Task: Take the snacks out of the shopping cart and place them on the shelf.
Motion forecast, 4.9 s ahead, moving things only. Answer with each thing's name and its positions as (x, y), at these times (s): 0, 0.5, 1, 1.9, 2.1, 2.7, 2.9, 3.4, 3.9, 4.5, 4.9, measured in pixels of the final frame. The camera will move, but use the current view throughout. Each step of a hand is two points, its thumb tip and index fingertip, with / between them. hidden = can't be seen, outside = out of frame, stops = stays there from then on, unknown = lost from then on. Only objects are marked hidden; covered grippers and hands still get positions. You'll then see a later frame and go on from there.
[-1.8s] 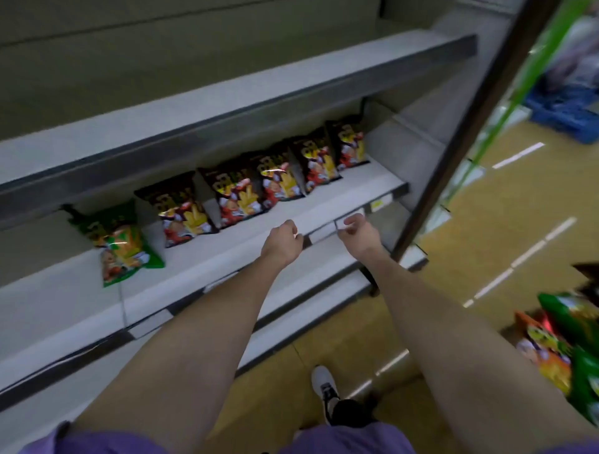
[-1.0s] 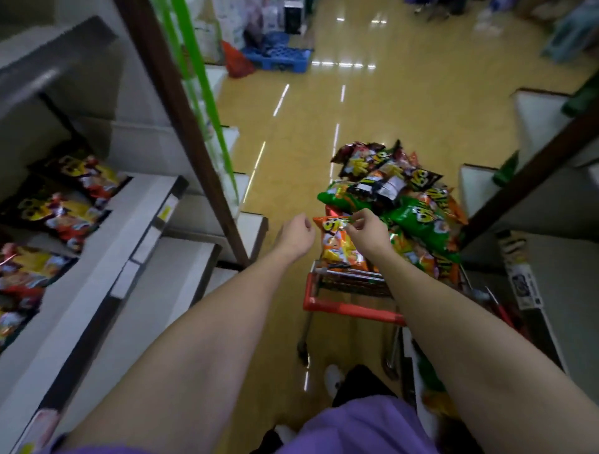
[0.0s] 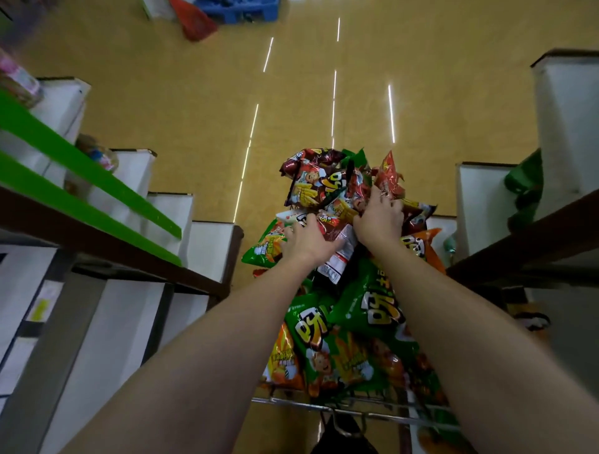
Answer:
dark red snack bag: (335, 249) (330, 250) (183, 345) outside outside outside outside outside outside outside outside
dark red snack bag: (351, 195) (349, 186) (223, 224) outside outside outside outside outside outside outside outside
left hand: (344, 239)/(311, 218) (337, 235)/(302, 217) (200, 312)/(188, 302) outside outside outside outside outside outside outside outside
right hand: (357, 213)/(377, 185) (362, 205)/(378, 179) (233, 243)/(254, 214) outside outside outside outside outside outside outside outside

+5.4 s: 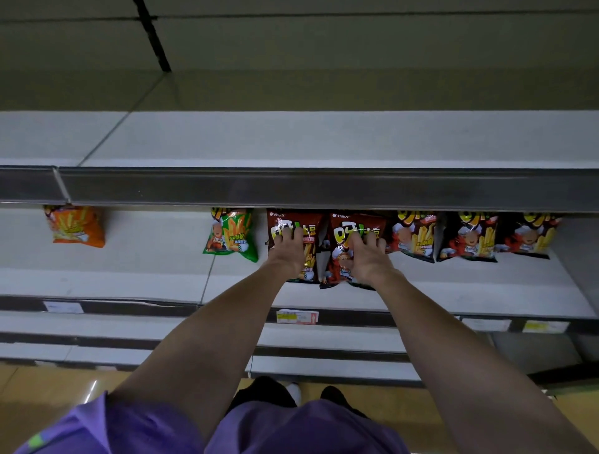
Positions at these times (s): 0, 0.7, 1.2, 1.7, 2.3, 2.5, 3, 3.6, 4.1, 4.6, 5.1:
left hand: (297, 260)/(297, 231) (358, 284)/(356, 289) outside outside outside outside outside outside outside outside outside
right hand: (345, 260)/(351, 244) (401, 300)/(405, 291) outside outside outside outside outside outside outside outside outside

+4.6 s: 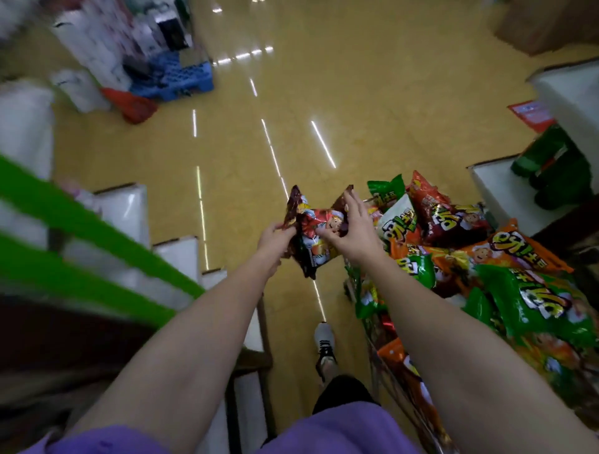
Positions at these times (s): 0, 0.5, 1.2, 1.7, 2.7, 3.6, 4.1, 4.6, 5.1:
dark red snack bag: (296, 223) (224, 309) (207, 453) outside outside outside outside outside outside
dark red snack bag: (321, 234) (261, 300) (242, 403) outside outside outside outside outside outside
left hand: (295, 228)/(288, 226) (213, 326)/(215, 330) outside/(195, 453) outside outside outside outside outside outside
right hand: (314, 227)/(346, 192) (252, 302)/(283, 275) (218, 407)/(228, 411) outside outside outside outside outside outside

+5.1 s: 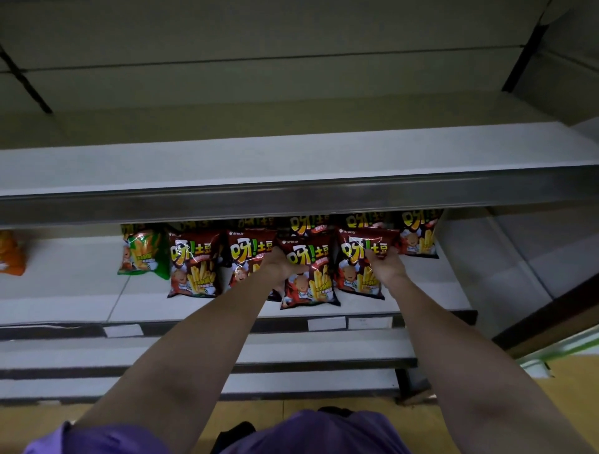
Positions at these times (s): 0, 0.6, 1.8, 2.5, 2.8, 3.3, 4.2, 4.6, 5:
left hand: (311, 271)/(287, 263) (304, 270)/(286, 249) (372, 278)/(364, 282) outside outside outside outside outside outside
right hand: (366, 248)/(380, 248) (374, 250)/(390, 242) (402, 293)/(398, 294) outside outside outside outside unknown

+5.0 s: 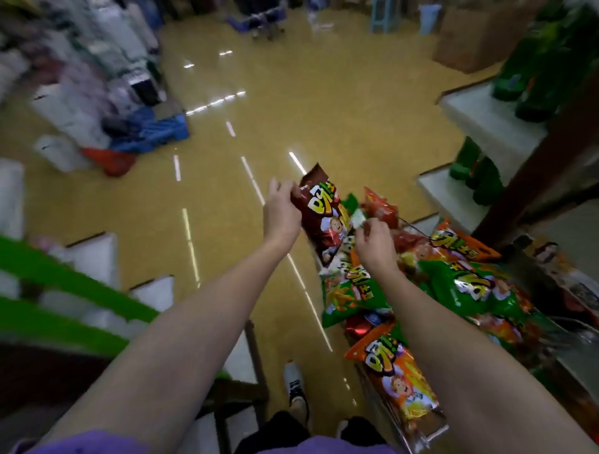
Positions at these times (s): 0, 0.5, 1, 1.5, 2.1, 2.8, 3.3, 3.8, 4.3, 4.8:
dark red snack bag: (323, 213) (211, 324) outside outside outside outside outside outside outside outside
left hand: (284, 202)/(297, 199) (144, 342)/(154, 326) outside outside outside outside outside outside outside (222, 401)/(222, 406)
right hand: (360, 229)/(364, 225) (203, 300)/(211, 311) outside outside outside outside outside outside outside (268, 362)/(263, 352)

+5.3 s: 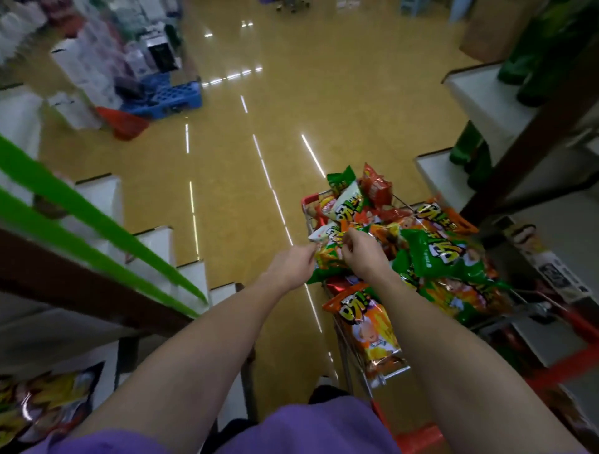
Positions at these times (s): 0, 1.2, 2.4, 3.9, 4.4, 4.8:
green snack bag: (426, 290) (413, 308) (340, 294) outside outside hidden
green snack bag: (449, 257) (447, 257) (375, 249) outside outside hidden
left hand: (311, 258)/(313, 256) (426, 276)/(410, 248) (356, 290)/(313, 256) unknown
right hand: (345, 244)/(346, 244) (464, 290)/(475, 274) (373, 268)/(397, 225) outside unknown

